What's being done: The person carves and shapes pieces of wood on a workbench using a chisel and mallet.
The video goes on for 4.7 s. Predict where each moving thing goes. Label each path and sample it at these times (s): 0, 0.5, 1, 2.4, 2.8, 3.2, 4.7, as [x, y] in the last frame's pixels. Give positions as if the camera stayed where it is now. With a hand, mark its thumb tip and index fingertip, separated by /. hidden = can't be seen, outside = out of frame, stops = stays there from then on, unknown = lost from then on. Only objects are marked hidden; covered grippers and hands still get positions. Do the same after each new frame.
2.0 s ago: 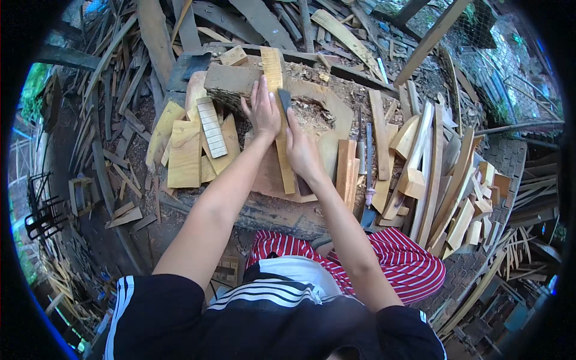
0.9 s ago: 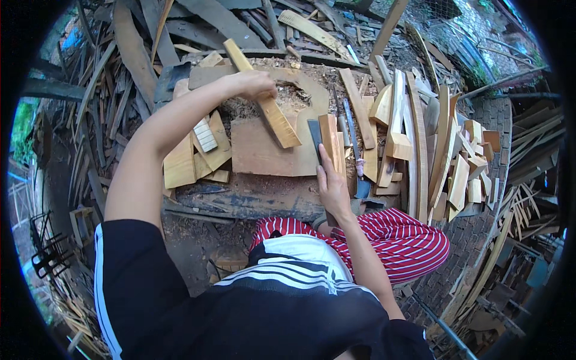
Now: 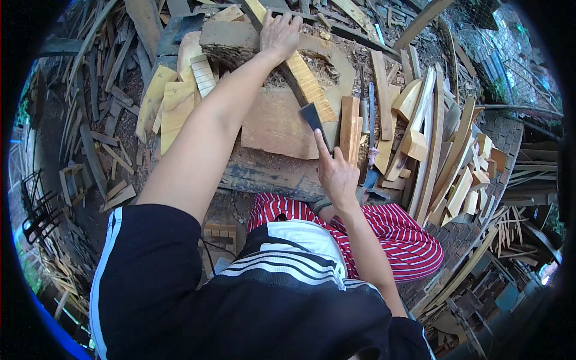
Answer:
tapered yellow wood piece: [292, 61] [290, 61] [287, 63] [285, 65] [285, 63] [275, 70] [285, 67]
wide chisel with dark handle: [320, 135] [314, 118] [317, 118] [316, 125] [328, 125] [318, 151] [310, 106]
right hand: [325, 158]/[317, 129] [323, 145]/[314, 115] [327, 146]/[317, 116] [324, 151]/[315, 121] [331, 145]/[336, 121] [320, 172]/[327, 147] [317, 139]/[313, 108]

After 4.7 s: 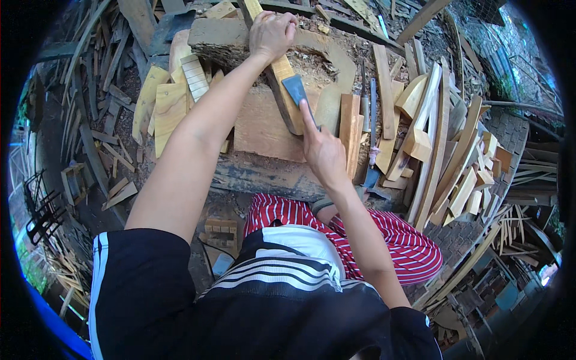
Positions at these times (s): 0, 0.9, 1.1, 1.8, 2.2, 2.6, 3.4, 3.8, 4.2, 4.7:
tapered yellow wood piece: [278, 65] [275, 56] [280, 62] [235, 82] [219, 110] [266, 88] [273, 91] [273, 85] [266, 74] [265, 66]
wide chisel with dark handle: [304, 106] [302, 100] [331, 105] [335, 131] [333, 131] [342, 126] [292, 149] [295, 144] [288, 125] [283, 98]
left hand: [291, 25]/[291, 23] [256, 21]/[240, 5] [279, 54]/[247, 33] [237, 92]/[257, 78] [224, 131]/[231, 116] [268, 97]/[256, 84] [262, 81]/[250, 57] [279, 134]/[259, 95] [276, 131]/[257, 93] [275, 131]/[259, 92]
right hand: [312, 140]/[306, 108] [307, 128]/[304, 97] [323, 128]/[332, 101] [322, 147]/[336, 124] [320, 147]/[339, 126] [332, 138]/[354, 124] [296, 175]/[297, 145] [294, 168]/[298, 138] [290, 149]/[289, 117] [283, 122]/[286, 91]

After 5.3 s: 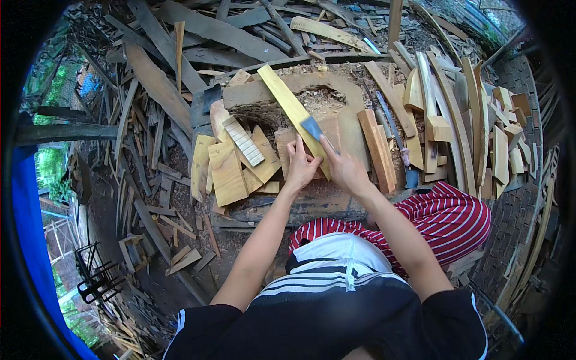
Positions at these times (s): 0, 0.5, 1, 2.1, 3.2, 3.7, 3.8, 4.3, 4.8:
tapered yellow wood piece: [296, 114] [295, 121] [234, 142] [243, 162] stops
wide chisel with dark handle: [324, 141] [361, 148] [373, 151] stops
reddish-brown wood bar: [377, 150] [377, 150] [379, 146] [379, 119] [344, 136] [400, 140] [398, 140] [401, 143] [405, 146]
yellow-grey plank with dark knot: [429, 103] [429, 103] [429, 103] [429, 103] [427, 102] [427, 108] [424, 104] [403, 102] [308, 122]
left hand: [319, 159]/[295, 131] [318, 133]/[285, 108] [233, 144]/[237, 134] [332, 141]/[322, 121] [343, 137]/[338, 141] [403, 154]/[388, 134] [398, 159]/[389, 135] [373, 150]/[373, 140] [311, 149]/[295, 134]
right hand: [333, 160]/[325, 136] [357, 160]/[361, 141] [369, 168]/[374, 156] [365, 158]/[371, 152] [420, 154]/[433, 152] [408, 155]/[426, 151] [410, 152]/[421, 148] [414, 147]/[398, 139] [336, 182]/[343, 153]

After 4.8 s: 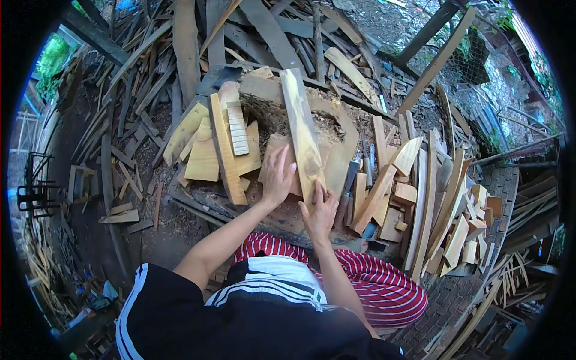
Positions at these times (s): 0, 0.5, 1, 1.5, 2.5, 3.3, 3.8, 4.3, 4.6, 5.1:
wide chisel with dark handle: [346, 193] [347, 194] [349, 194] [320, 166] [305, 109] [395, 192] [388, 206] stops
yellow-grey plank with dark knot: [304, 139] [302, 148] [306, 148] [298, 146] [301, 146] [295, 147] [293, 148] [295, 148] [298, 149] [312, 163]
long blade with cloth-wrapped handle: [341, 194] [341, 194] [341, 194] [341, 194] [341, 194] [341, 194] [341, 194] [343, 193] [351, 187] [370, 152]
left hand: [294, 164]/[286, 145] [300, 158]/[292, 132] [303, 156]/[297, 132] [288, 141]/[279, 124] [290, 146]/[283, 127] [292, 144]/[275, 125] [290, 142]/[275, 123] [293, 140]/[277, 122] [272, 169]/[269, 166] [299, 215]/[299, 200]
right hand: [302, 204]/[320, 181] [335, 205]/[347, 198] [336, 208]/[346, 203] [321, 194]/[331, 171] [305, 130]/[313, 112] [377, 186]/[386, 177] [371, 187]/[373, 183] [335, 211]/[346, 202] [344, 202]/[345, 196] [360, 176]/[370, 165]

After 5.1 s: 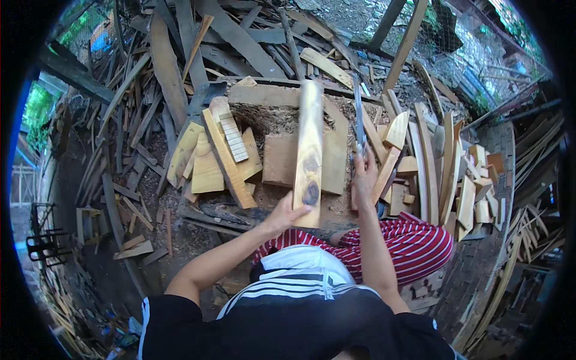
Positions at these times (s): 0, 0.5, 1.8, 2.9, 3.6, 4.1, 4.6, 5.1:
yellow-grey plank with dark knot: [309, 153] [263, 144] [231, 134] [229, 133] [227, 129] [228, 127] [234, 125] [247, 122]
long blade with cloth-wrapped handle: [360, 130] [285, 134] [259, 123] [260, 128] [249, 126] [281, 121] [263, 182] [303, 121]
left hand: [307, 204]/[304, 191] [216, 178]/[220, 163] [127, 143]/[136, 143] [126, 141]/[134, 140] [130, 137]/[139, 135] [133, 135]/[142, 135] [133, 137]/[142, 136] [138, 129]/[150, 127]
right hand: [356, 155]/[363, 144] [294, 166]/[285, 144] [271, 148]/[264, 126] [279, 153]/[270, 131] [281, 154]/[269, 130] [309, 132]/[271, 132] [291, 246]/[247, 137] [298, 150]/[296, 129]

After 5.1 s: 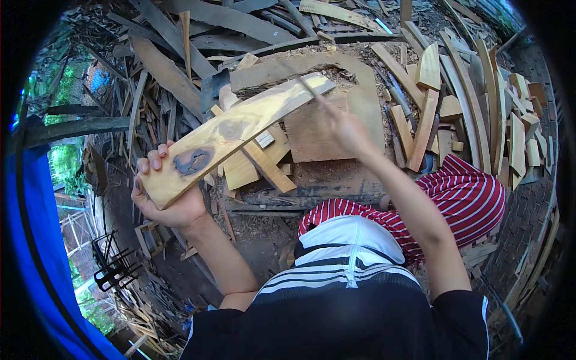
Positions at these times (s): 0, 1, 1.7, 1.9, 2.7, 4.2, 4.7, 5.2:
yellow-grey plank with dark knot: [236, 129] [242, 141] [250, 131] [267, 126] [261, 146] [248, 128] [249, 127] [250, 134]
long blade with cloth-wrapped handle: [311, 92] [178, 185] [173, 193] [178, 185] [171, 185] [317, 88] [317, 89] [275, 109]
left hand: [137, 182]/[147, 174] [144, 173]/[171, 185] [145, 181]/[164, 189] [149, 184]/[166, 191] [151, 189]/[184, 191] [149, 159]/[164, 179] [150, 162]/[166, 180] [154, 169]/[170, 188]
right hand: [317, 124]/[308, 101] [288, 233]/[246, 216] outside [431, 352]/[425, 343] [230, 214]/[205, 173] [330, 120]/[316, 97] [323, 115]/[310, 96] [313, 129]/[293, 109]

